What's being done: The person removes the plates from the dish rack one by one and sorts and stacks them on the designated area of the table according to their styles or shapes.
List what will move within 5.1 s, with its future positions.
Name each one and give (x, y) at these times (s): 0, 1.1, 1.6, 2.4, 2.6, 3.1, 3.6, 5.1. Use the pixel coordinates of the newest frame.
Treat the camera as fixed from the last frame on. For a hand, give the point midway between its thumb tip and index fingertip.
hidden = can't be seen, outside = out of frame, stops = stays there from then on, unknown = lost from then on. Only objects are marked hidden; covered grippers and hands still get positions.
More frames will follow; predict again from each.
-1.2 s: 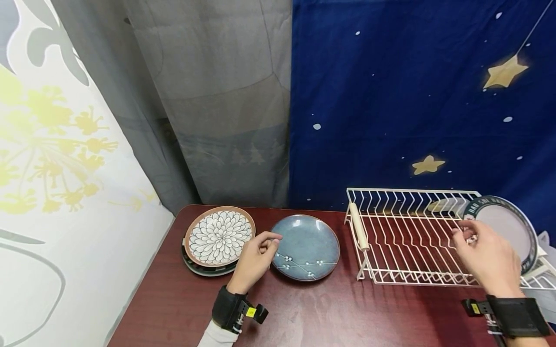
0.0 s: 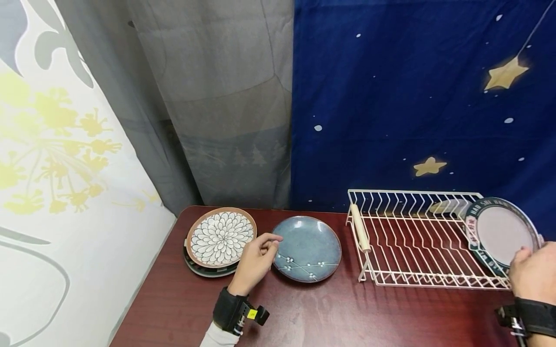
white plate with teal lettered rim: (503, 236) (509, 235) (517, 228) (488, 221) (480, 221) (465, 219) (452, 216) (400, 212)
right hand: (543, 250) (549, 249) outside (521, 247) (512, 246) (497, 245) (483, 239) (428, 231)

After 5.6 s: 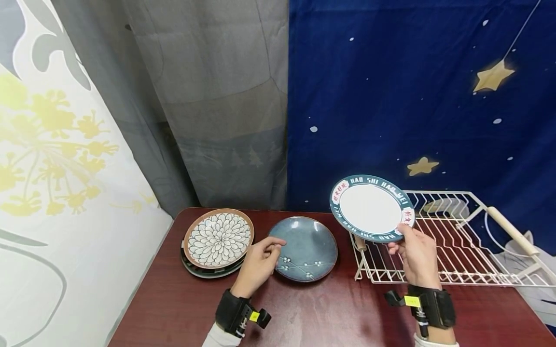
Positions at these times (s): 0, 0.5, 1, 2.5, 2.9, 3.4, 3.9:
white plate with teal lettered rim: (372, 208) (350, 210) (334, 215) (306, 230) (303, 237) (302, 244) hidden
left hand: (288, 246) (288, 245) (288, 241) (278, 236) (279, 241) (277, 242) unknown
right hand: (399, 227) (379, 227) (365, 231) (336, 244) (339, 239) (338, 245) unknown

